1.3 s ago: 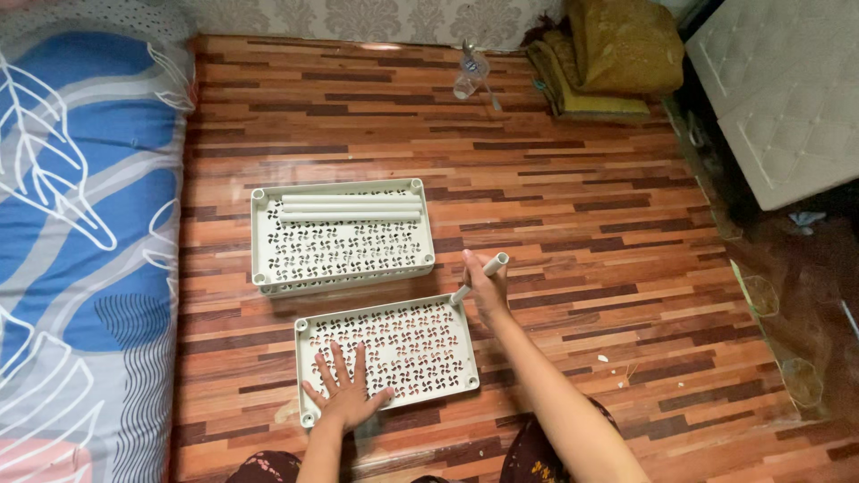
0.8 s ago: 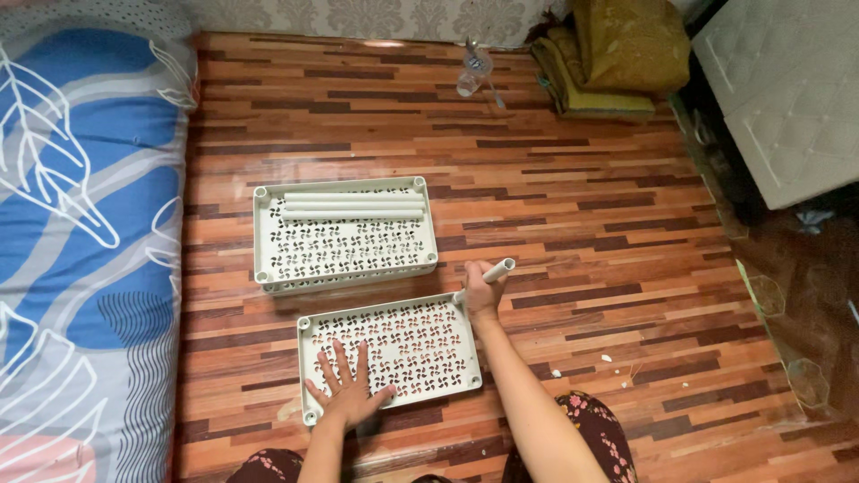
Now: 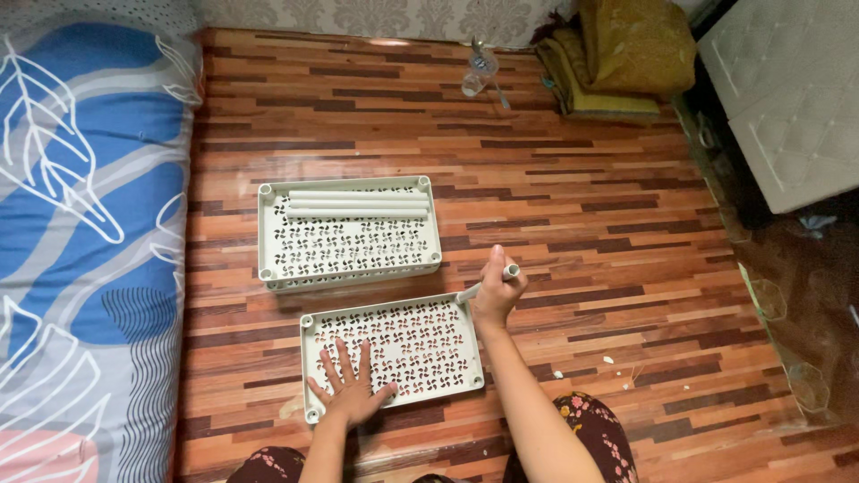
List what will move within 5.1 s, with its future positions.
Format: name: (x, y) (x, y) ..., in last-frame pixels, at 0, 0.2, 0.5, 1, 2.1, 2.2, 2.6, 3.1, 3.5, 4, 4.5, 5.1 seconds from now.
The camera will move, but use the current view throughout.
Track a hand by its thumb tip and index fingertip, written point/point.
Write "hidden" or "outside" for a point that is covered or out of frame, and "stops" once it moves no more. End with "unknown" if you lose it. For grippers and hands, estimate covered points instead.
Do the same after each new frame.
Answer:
right hand: (497, 247)/(488, 277) (495, 241)/(495, 272) (485, 245)/(498, 273) (487, 246)/(484, 274) (477, 261)/(473, 281) (476, 262)/(474, 281) (464, 269)/(474, 287) (490, 253)/(487, 280) (492, 246)/(487, 275) (487, 251)/(488, 280) (471, 261)/(468, 287) (462, 270)/(467, 293)

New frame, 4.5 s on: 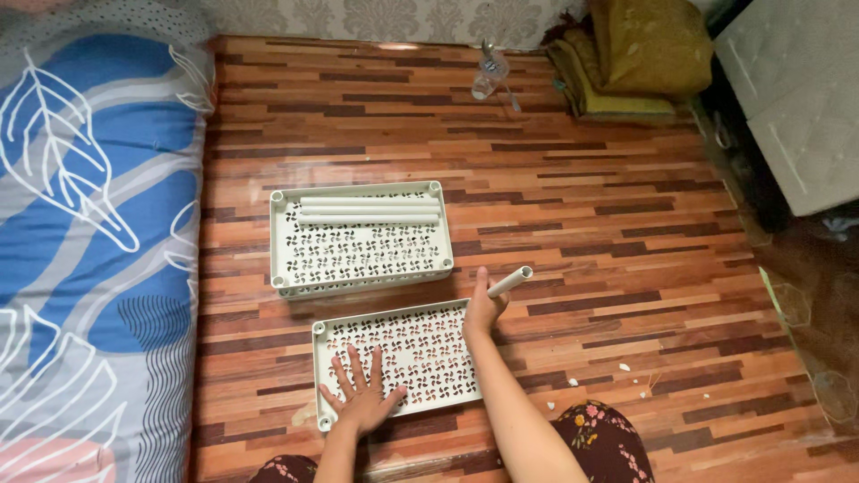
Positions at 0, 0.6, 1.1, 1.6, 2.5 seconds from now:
white plastic tube: (369, 219) (369, 219) (369, 219) (360, 223) (439, 277)
right hand: (483, 269)/(481, 295) (474, 278)/(480, 301) (511, 236)/(542, 213) (400, 226)/(396, 216) (428, 292)/(428, 279)

